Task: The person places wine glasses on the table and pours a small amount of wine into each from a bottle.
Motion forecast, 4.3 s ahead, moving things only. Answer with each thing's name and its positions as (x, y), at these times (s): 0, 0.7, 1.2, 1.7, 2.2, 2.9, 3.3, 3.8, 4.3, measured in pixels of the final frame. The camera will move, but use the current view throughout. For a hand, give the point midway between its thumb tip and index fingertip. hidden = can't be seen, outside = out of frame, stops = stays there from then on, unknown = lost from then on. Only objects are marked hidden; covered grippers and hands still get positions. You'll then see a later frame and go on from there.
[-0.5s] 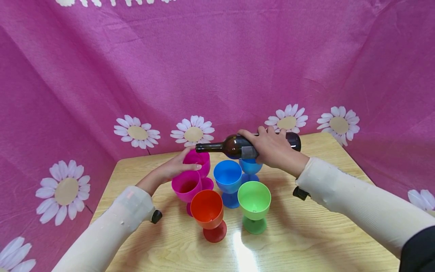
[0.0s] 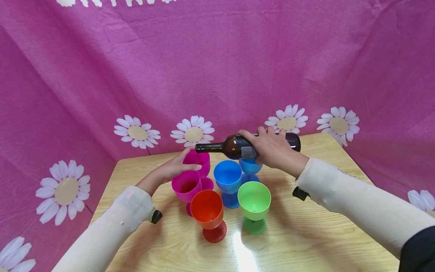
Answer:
dark green glass wine bottle: (247, 146) (247, 146) (246, 147) (246, 147) (247, 146) (248, 145) (250, 144) (254, 143) (260, 142)

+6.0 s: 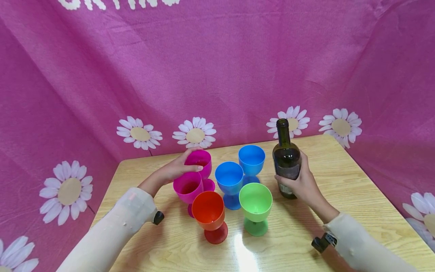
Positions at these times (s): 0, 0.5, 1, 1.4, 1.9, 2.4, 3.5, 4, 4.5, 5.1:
dark green glass wine bottle: (287, 160) (289, 164) (294, 166) (294, 167) (293, 166) (293, 166) (295, 166) (294, 166) (294, 166) (290, 166)
left hand: (205, 157) (205, 157) (205, 157) (205, 157) (201, 156) (207, 177) (222, 201) (220, 201) stops

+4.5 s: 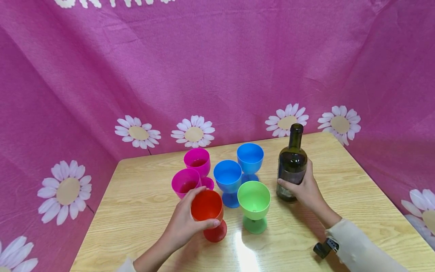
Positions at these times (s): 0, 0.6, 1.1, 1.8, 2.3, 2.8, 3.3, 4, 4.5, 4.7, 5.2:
dark green glass wine bottle: (292, 164) (289, 164) (283, 165) (277, 162) (271, 162) (266, 166) (266, 169) (265, 170) stops
right hand: (289, 165) (286, 165) (281, 164) (278, 162) (274, 162) (269, 163) (268, 167) (265, 169) stops

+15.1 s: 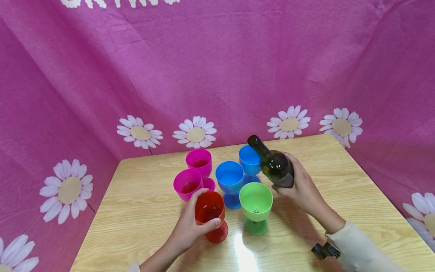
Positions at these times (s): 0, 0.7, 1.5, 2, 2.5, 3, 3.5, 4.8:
dark green glass wine bottle: (277, 168) (285, 168) (290, 170) (292, 171) (291, 171) (291, 172) (290, 171) (286, 171)
right hand: (278, 168) (284, 169) (288, 170) (289, 172) (289, 172) (289, 171) (288, 172) (284, 171)

